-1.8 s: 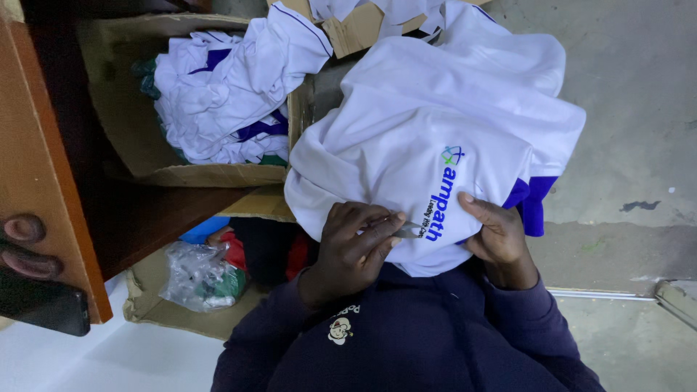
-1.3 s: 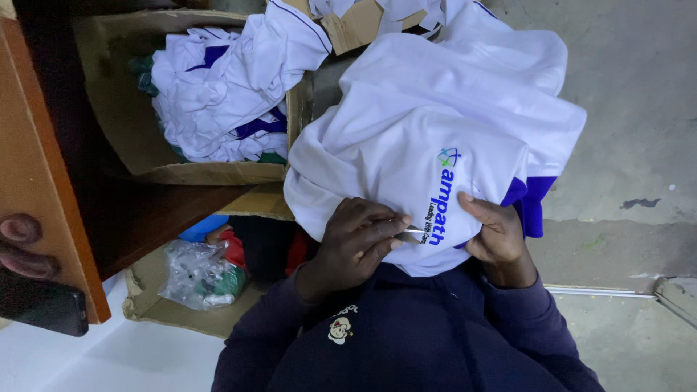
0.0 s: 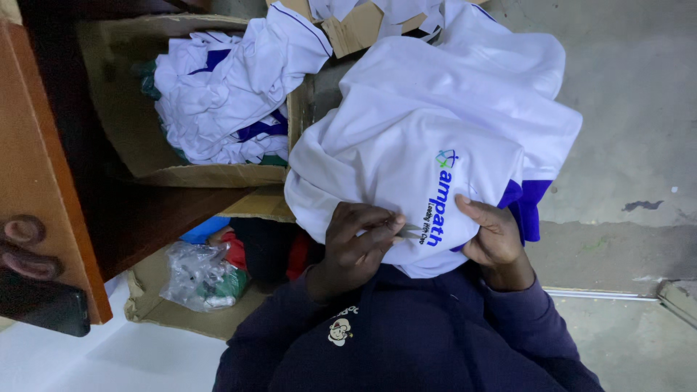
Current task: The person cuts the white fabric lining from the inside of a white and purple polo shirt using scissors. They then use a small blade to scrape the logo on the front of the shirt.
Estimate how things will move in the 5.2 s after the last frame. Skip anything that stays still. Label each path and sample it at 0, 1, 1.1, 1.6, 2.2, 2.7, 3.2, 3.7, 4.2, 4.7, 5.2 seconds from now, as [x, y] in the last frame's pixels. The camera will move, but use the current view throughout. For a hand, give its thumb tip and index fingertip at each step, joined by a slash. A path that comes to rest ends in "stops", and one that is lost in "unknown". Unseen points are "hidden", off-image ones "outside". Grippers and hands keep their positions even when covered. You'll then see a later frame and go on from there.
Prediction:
white and purple polo shirt: [430, 176] [434, 172] [435, 173] [433, 172] [434, 172] [433, 172] [433, 169] [434, 169] [412, 194] [369, 195] [315, 200]
left hand: [396, 235]/[410, 223] [404, 244]/[415, 227] [403, 243]/[415, 227] [405, 244]/[417, 225] [404, 242]/[418, 222] [408, 242]/[422, 222] [404, 233]/[416, 219] [400, 230]/[409, 215] [431, 301]/[444, 296] [358, 155]/[366, 131] [247, 107]/[251, 88]
right hand: [461, 203]/[436, 191] [475, 215]/[461, 199] [477, 219]/[463, 202] [477, 228]/[467, 208] [469, 238]/[464, 214] [465, 243]/[465, 217] [463, 249]/[466, 220] [440, 242]/[448, 208] [440, 225]/[439, 193] [506, 219]/[515, 214] [551, 160]/[558, 167]

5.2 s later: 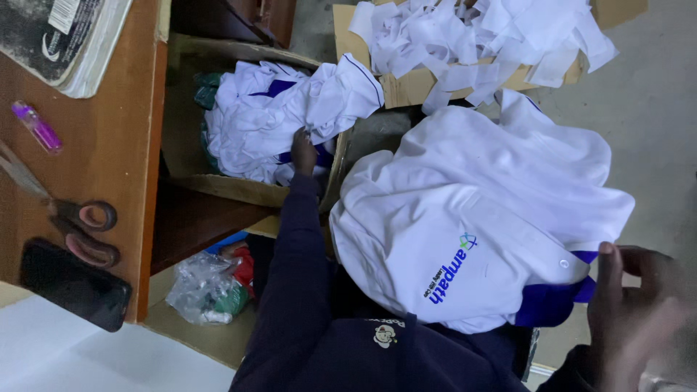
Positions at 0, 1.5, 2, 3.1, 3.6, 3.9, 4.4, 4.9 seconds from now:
white and purple polo shirt: [305, 109] [475, 149] [489, 182] [491, 206] [480, 206] [465, 200] [469, 196] [476, 192]
small metal thread snips: hidden [332, 129] hidden [503, 195] [432, 201] [406, 203] [461, 263] [473, 234]
left hand: [307, 136]/[315, 121] [360, 130]/[362, 139] [448, 182]/[462, 175] [521, 190]/[550, 160] [463, 208]/[476, 185] [428, 201]/[442, 183] [489, 280]/[493, 242] [473, 255]/[485, 217]
right hand: [607, 252]/[609, 259] [577, 246]/[617, 238] [553, 228]/[532, 216] [480, 327]/[471, 336] [547, 275]/[552, 265] [445, 253]/[476, 241] [520, 262]/[505, 242] [505, 257]/[496, 239]

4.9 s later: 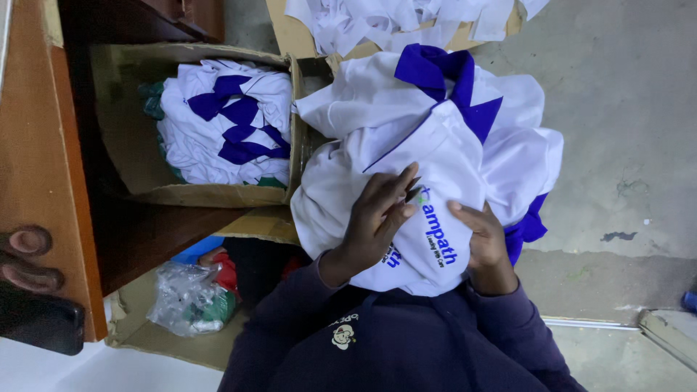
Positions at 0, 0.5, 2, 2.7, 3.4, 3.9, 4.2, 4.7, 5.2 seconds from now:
small metal thread snips: [408, 192] [413, 214] [413, 211] [410, 211] [410, 208] [404, 208] [407, 205] [407, 207] [426, 252]
left hand: [412, 212]/[417, 172] [418, 231]/[419, 204] [406, 226]/[414, 205] [411, 225]/[416, 204] [409, 220]/[416, 198] [404, 218]/[410, 195] [409, 214]/[415, 194] [409, 222]/[412, 197] [426, 267]/[429, 245]
right hand: [451, 210]/[441, 194] [440, 225]/[439, 214] [440, 232]/[434, 213] [436, 232]/[434, 213] [434, 232]/[432, 216] [432, 231]/[430, 216] [431, 231]/[429, 217] [439, 223]/[434, 221] [465, 194]/[458, 210]

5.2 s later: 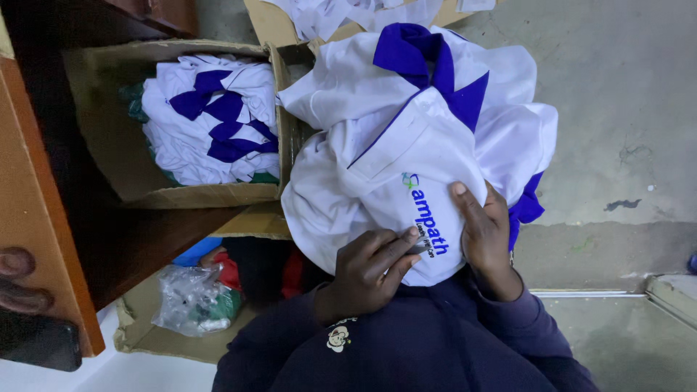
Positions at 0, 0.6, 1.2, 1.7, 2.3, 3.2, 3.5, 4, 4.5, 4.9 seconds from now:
right hand: [454, 183]/[448, 200] [485, 185]/[455, 194] [424, 225]/[428, 189] [426, 223]/[428, 192] [421, 218]/[426, 188] [426, 207]/[431, 193] [426, 206]/[431, 195] [427, 207]/[429, 195] [428, 206]/[431, 194] [441, 194]/[442, 192]

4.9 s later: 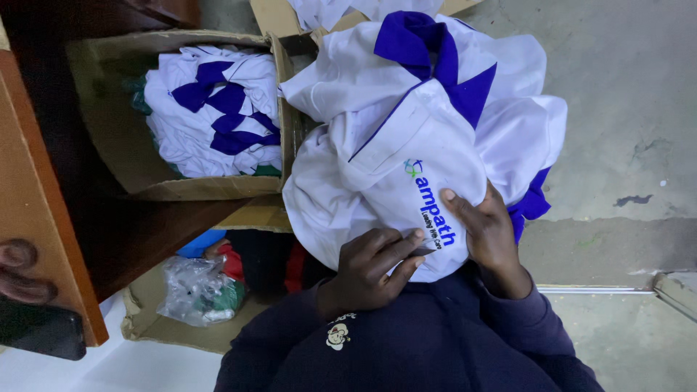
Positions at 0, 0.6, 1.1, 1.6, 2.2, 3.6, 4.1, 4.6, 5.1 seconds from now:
small metal thread snips: [421, 249] [427, 244] [429, 244] [426, 238] [425, 246] [424, 239] [418, 234] [425, 245] [427, 243]
left hand: [423, 263]/[426, 238] [426, 261]/[430, 235] [429, 257]/[433, 234] [423, 253]/[426, 233] [426, 260]/[428, 235] [423, 251]/[428, 233] [423, 248]/[422, 225] [427, 262]/[427, 236] [427, 259]/[431, 234]
right hand: [442, 190]/[445, 187] [442, 189]/[445, 184] [446, 191]/[440, 187] [446, 192]/[441, 187] [447, 191]/[443, 185] [448, 192]/[446, 186] [440, 191]/[444, 187] [433, 200]/[448, 192] [435, 193]/[444, 190]

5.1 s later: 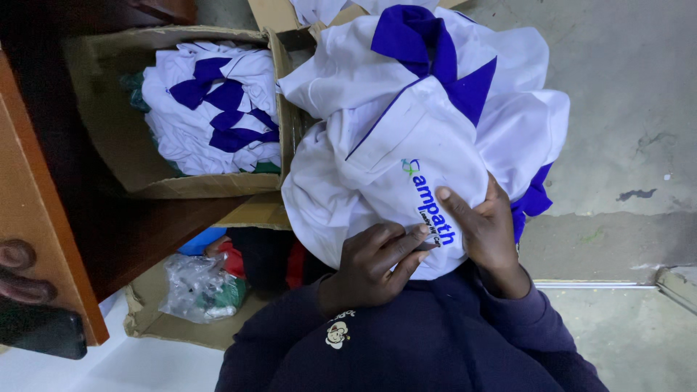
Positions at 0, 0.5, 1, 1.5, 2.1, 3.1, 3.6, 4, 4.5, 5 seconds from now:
white and purple polo shirt: [407, 131] [408, 130] [407, 130] [407, 130] [407, 131] [407, 137] [411, 137] [404, 144] [406, 207] [366, 180]
small metal thread snips: [427, 242] [428, 241] [427, 241] [428, 242] [429, 236] [396, 303] [352, 193] hidden hidden hidden
left hand: [426, 257]/[430, 233] [428, 259]/[432, 233] [428, 259]/[432, 232] [429, 258]/[433, 233] [427, 250]/[434, 233] [419, 323]/[450, 309] [374, 197]/[394, 166] [336, 166]/[353, 167] [339, 193]/[355, 191] [234, 72]/[230, 56]
right hand: [434, 190]/[444, 188] [430, 192]/[441, 189] [432, 192]/[443, 189] [431, 192]/[439, 189] [431, 188]/[439, 190] [465, 191]/[441, 176] [455, 212]/[440, 193] [469, 211]/[481, 222] [476, 231]/[518, 171] [368, 209]/[379, 165]

